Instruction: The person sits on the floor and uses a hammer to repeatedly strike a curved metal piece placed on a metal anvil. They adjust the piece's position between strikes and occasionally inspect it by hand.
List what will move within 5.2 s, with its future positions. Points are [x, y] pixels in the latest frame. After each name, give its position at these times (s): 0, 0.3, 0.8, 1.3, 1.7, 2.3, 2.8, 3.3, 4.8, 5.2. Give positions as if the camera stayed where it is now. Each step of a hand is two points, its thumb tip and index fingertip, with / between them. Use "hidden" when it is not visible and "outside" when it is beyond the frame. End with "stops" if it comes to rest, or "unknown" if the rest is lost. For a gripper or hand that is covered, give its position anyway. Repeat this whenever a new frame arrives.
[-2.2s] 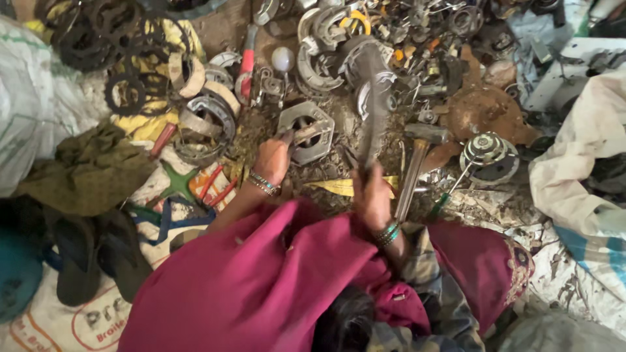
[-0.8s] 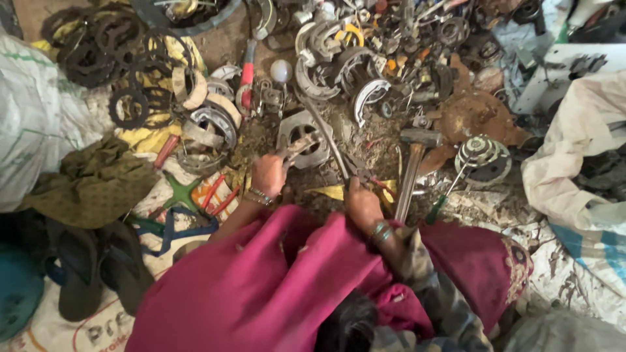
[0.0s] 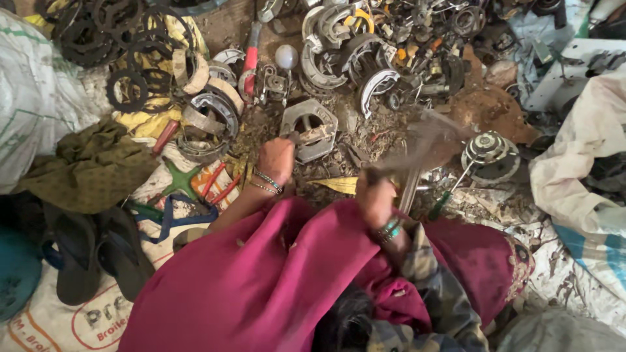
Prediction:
curved machete blade: [411, 152] [396, 103] [374, 119] [345, 112] [331, 126] [356, 110] [320, 127] [357, 119] [337, 132] [377, 148]
curved brake shoe with tan lining: [308, 137] [303, 159] [307, 129] [308, 126] [304, 129] [306, 127] [301, 134] [305, 133] [301, 150] [310, 159]
left hand: [287, 151]/[286, 153] [279, 160]/[277, 162] [295, 144]/[288, 130] [294, 144]/[292, 132] [288, 145]/[290, 134] [287, 143]/[288, 133] [287, 147]/[287, 137] [281, 151]/[282, 152] [286, 159]/[281, 163] [289, 167]/[293, 148]
right hand: [364, 174]/[367, 175] [377, 161]/[384, 162] [354, 174]/[363, 172] [349, 172]/[361, 162] [349, 172]/[356, 166] [352, 162]/[362, 162] [342, 176]/[352, 165] [357, 167]/[366, 165] [351, 175]/[358, 172] [358, 179]/[370, 168]

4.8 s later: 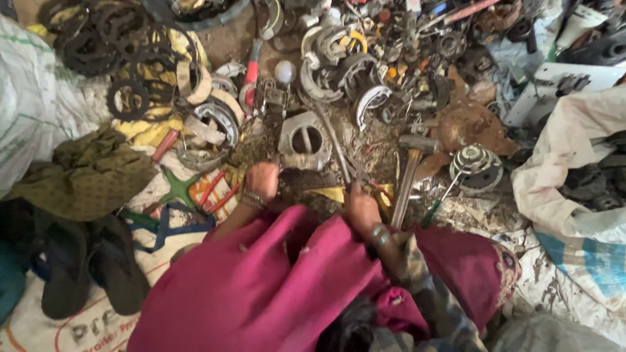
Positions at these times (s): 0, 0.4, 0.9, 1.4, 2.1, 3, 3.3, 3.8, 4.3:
curved machete blade: [334, 144] [373, 159] [350, 138] [359, 136] [346, 146] [405, 173] [338, 137] [338, 132] [362, 120]
curved brake shoe with tan lining: [297, 161] [307, 170] [304, 168] [304, 161] [308, 157] [311, 160] [308, 160] [309, 157] [308, 154]
left hand: [283, 170]/[277, 173] [287, 177]/[291, 159] [280, 171]/[295, 156] [284, 173]/[283, 158] [289, 177]/[293, 159] [291, 179]/[290, 176] stops
right hand: [347, 186]/[354, 182] [355, 189]/[366, 178] [344, 190]/[356, 179] [350, 189]/[358, 182] [346, 193]/[356, 189] [357, 189]/[362, 186] [348, 189]/[358, 179] [350, 190]/[360, 189] [362, 175]/[369, 176]

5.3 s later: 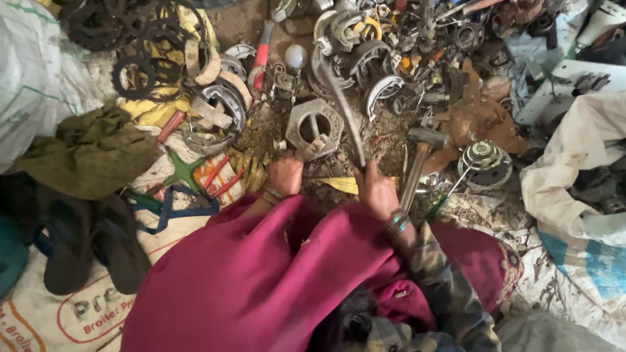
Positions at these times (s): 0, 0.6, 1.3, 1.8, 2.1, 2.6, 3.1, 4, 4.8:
curved machete blade: [346, 115] [363, 136] [322, 141] [334, 131] [323, 142] [311, 145] [326, 138] [337, 147] [344, 138]
left hand: [297, 166]/[297, 160] [297, 169]/[296, 161] [295, 166]/[293, 160] [293, 166]/[293, 158] [295, 166]/[294, 160] [294, 167]/[294, 159] [297, 167]/[294, 158] [288, 167]/[287, 163] [352, 175]/[361, 166]
right hand: [359, 174]/[367, 172] [358, 181]/[369, 176] [347, 183]/[351, 178] [345, 180]/[356, 177] [341, 184]/[350, 179] [342, 186]/[345, 181] [345, 187]/[352, 180] [345, 193]/[356, 190] [346, 191]/[355, 184]

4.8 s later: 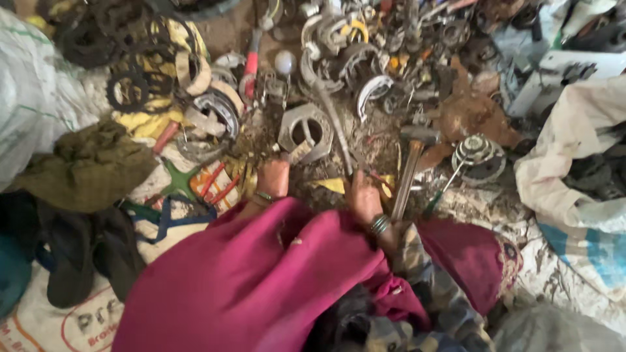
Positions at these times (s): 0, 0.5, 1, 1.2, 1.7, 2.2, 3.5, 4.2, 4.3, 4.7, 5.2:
curved machete blade: [338, 132] [338, 127] [338, 144] [304, 149] [313, 140] [308, 147] [372, 119] [357, 110] [350, 109] [340, 117] [377, 109]
curved brake shoe with tan lining: [298, 152] [297, 148] [301, 151] [299, 150] [298, 152] [296, 155] [314, 122] [326, 116] [326, 121] [325, 126] [331, 130]
left hand: [347, 168]/[355, 159] [284, 165]/[281, 161] [283, 169]/[283, 162] [284, 166]/[283, 162] [287, 167]/[284, 161] [288, 168]/[284, 159] [317, 117]/[313, 102] [320, 120]/[320, 117] [323, 122]/[323, 117] [325, 128]/[323, 124] [328, 131]/[325, 128]
right hand: [344, 185]/[353, 178] [346, 180]/[356, 172] [340, 186]/[352, 182] [338, 192]/[339, 178] [332, 185]/[342, 175] [325, 188]/[332, 180] [362, 164]/[364, 170] [357, 172]/[366, 160] [358, 174]/[369, 156] [357, 180]/[368, 161] [372, 175]/[383, 164]

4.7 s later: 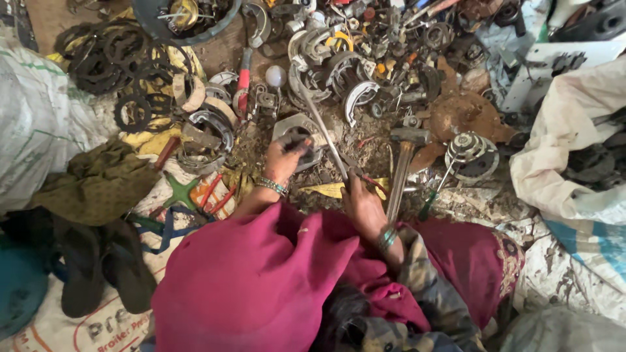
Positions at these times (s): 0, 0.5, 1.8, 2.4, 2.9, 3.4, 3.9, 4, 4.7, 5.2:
curved machete blade: [323, 132] [358, 122] [353, 143] [378, 129] [375, 130] [370, 119] [368, 123] [388, 146] [327, 142] [333, 144]
left hand: [309, 143]/[308, 139] [312, 146]/[309, 143] [306, 142]/[304, 140] [306, 145]/[305, 142] [309, 146]/[306, 144] [310, 148]/[309, 147] [302, 146]/[299, 146] [302, 146]/[301, 145] [295, 146]/[294, 146] [297, 148]/[296, 146]
right hand: [343, 192]/[352, 172] [357, 186]/[368, 175] [362, 196]/[368, 190] [366, 196]/[379, 188] [366, 194]/[380, 188] [366, 188]/[379, 179] [360, 188]/[372, 181] [359, 187]/[372, 183] [350, 195]/[357, 184] [355, 191]/[360, 183]

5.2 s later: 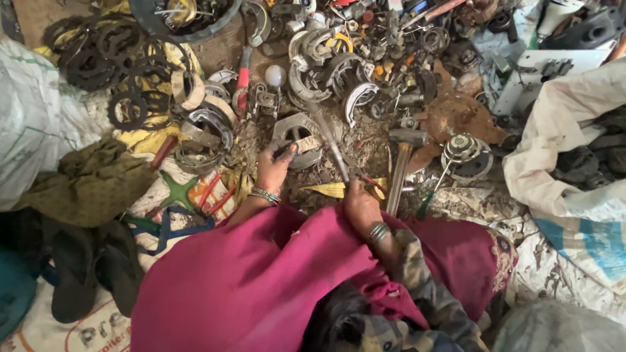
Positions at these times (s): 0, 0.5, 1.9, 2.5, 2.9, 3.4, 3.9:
curved machete blade: [331, 145] [333, 142] [370, 149] [341, 145] [341, 147] [330, 151] [331, 151]
left hand: [295, 148]/[294, 146] [292, 148]/[290, 142] [292, 152]/[291, 154] [291, 155]/[290, 157] [288, 155]/[287, 157] [288, 156]/[286, 158] [280, 155]/[278, 146]
right hand: [352, 191]/[357, 184] [351, 194]/[356, 188] [355, 186]/[367, 179] [352, 191]/[361, 182] [347, 190]/[356, 187] [351, 192]/[354, 185] [343, 201]/[351, 194]

